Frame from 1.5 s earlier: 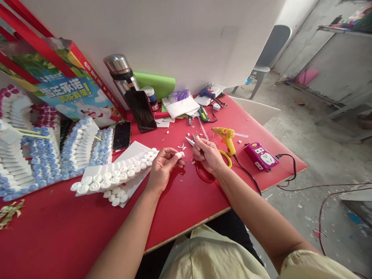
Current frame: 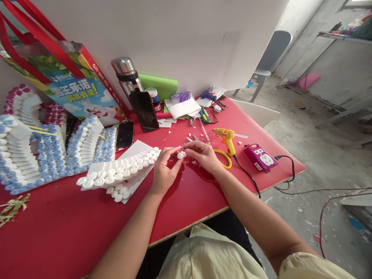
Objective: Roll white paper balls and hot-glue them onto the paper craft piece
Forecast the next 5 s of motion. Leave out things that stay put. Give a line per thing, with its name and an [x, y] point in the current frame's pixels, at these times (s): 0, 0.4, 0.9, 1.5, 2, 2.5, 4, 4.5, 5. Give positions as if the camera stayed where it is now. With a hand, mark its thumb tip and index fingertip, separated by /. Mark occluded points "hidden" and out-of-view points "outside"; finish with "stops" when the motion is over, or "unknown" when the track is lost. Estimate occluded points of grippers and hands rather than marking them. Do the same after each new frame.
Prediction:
scissors with red and yellow handles: [208, 157] [208, 157] [208, 157] [208, 157] [208, 159] [211, 164] [207, 165] [203, 168] [202, 168]
left hand: [182, 159]/[182, 149] [183, 160]/[184, 151] [183, 158]/[182, 156] [177, 157]/[176, 150] [176, 157]/[174, 151] [177, 159]/[175, 153] [181, 159]/[179, 154] [181, 160]/[180, 155] [183, 161]/[182, 158]
right hand: [186, 151]/[185, 149] [183, 157]/[185, 154] [191, 145]/[190, 149] [211, 156]/[207, 152] [211, 169]/[212, 157] [207, 173]/[206, 158] [200, 170]/[204, 163] [196, 182]/[200, 161] [196, 178]/[201, 163]

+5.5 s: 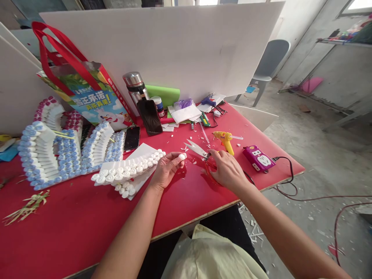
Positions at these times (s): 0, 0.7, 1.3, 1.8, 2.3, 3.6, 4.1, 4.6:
scissors with red and yellow handles: [207, 158] [212, 170] [197, 180] [196, 179] [216, 158] stops
small rolled white paper ball: [183, 157] [175, 158] [174, 161] [173, 161] [175, 157] [175, 157] hidden hidden
white paper craft piece: [131, 170] [131, 170] [131, 170] [131, 170] [131, 170] [131, 170] [131, 170] [144, 176]
left hand: [182, 159]/[183, 155] [175, 161]/[179, 153] [180, 160]/[180, 157] [180, 160]/[179, 158] [171, 153]/[168, 157] [157, 174]/[158, 179] unknown
right hand: [205, 168]/[209, 154] [222, 152]/[202, 179] [207, 157]/[189, 184] [205, 158]/[191, 183] [211, 162]/[216, 160] [181, 165]/[181, 150] [177, 157]/[179, 157] [181, 166]/[183, 167]

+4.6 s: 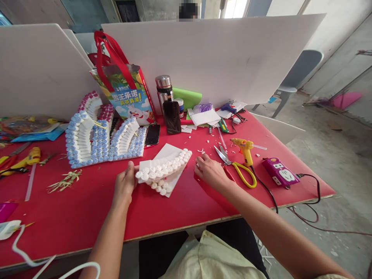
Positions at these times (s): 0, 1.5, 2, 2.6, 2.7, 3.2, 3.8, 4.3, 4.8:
small rolled white paper ball: hidden [163, 178] [166, 182] [173, 181] [174, 180] [182, 181] [203, 188] [213, 193] [209, 196]
white paper craft piece: [164, 169] [190, 163] stops
left hand: [135, 161]/[141, 170] [164, 176]/[161, 170] [169, 180]/[164, 174] [174, 180]/[170, 174] [175, 180]/[171, 173] [183, 182]/[180, 173] [199, 186]/[197, 181] [208, 192]/[205, 190] [206, 194]/[204, 190]
right hand: [198, 166]/[200, 167] [219, 158]/[213, 152] [210, 181]/[208, 166] [212, 171]/[207, 162] [212, 172]/[207, 162] [223, 170]/[223, 174] [221, 182]/[216, 181] [212, 196]/[211, 194] [210, 197]/[208, 194]

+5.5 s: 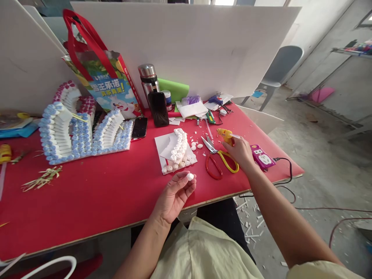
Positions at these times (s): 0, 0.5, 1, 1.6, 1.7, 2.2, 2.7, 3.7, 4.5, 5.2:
yellow hot glue gun: [227, 136] [238, 132] [211, 153] [210, 142] [213, 145] [208, 157] [209, 159] [211, 161] [211, 161] [209, 164]
small rolled white paper ball: [190, 177] [174, 174] [159, 169] [163, 165] [169, 165] [176, 164] stops
white paper craft piece: [176, 150] [176, 150] [174, 149] [167, 147] stops
left hand: [188, 178]/[187, 173] [172, 177]/[172, 169] [161, 170]/[159, 166] [166, 166]/[163, 162] [170, 167]/[168, 163] [176, 166]/[173, 162] stops
right hand: [224, 143]/[228, 142] [230, 136]/[228, 140] [205, 153]/[204, 154] [205, 144]/[204, 147] [210, 148]/[207, 152] [204, 162]/[204, 176] [204, 165]/[210, 179] [205, 167]/[214, 181] [204, 167]/[214, 181] [203, 171]/[215, 185]

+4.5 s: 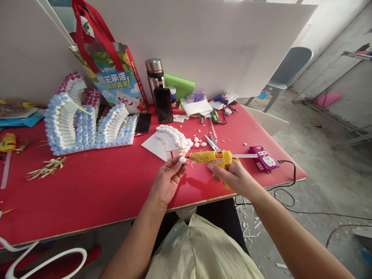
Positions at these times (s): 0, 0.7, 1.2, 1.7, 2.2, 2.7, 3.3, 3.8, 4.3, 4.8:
yellow hot glue gun: [216, 159] [214, 162] [227, 148] [235, 143] [240, 139] stops
small rolled white paper ball: [183, 160] [182, 159] [176, 161] [171, 163] [157, 156] [163, 152] hidden hidden hidden hidden
left hand: [183, 163]/[181, 156] [182, 162]/[179, 158] [175, 165]/[174, 159] [171, 167]/[169, 161] [158, 158]/[156, 153] [165, 154]/[161, 149] [169, 154]/[169, 150] [171, 153]/[172, 151] [171, 153]/[172, 151] [174, 153]/[173, 152]
right hand: [209, 165]/[217, 179] [208, 169]/[218, 183] [222, 151]/[215, 157] unknown

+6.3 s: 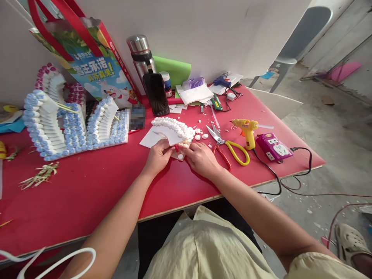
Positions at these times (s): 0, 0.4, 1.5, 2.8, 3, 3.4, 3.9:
left hand: [174, 148]/[179, 144] [174, 148]/[177, 143] [171, 148]/[179, 145] [172, 148]/[179, 145] [173, 149]/[180, 146] [173, 149]/[180, 147] [156, 151]/[165, 153]
right hand: [187, 154]/[179, 146] [188, 154]/[179, 146] [190, 152]/[182, 144] [190, 152]/[184, 144] [190, 153]/[182, 144] [189, 154]/[181, 145] [190, 150]/[189, 150]

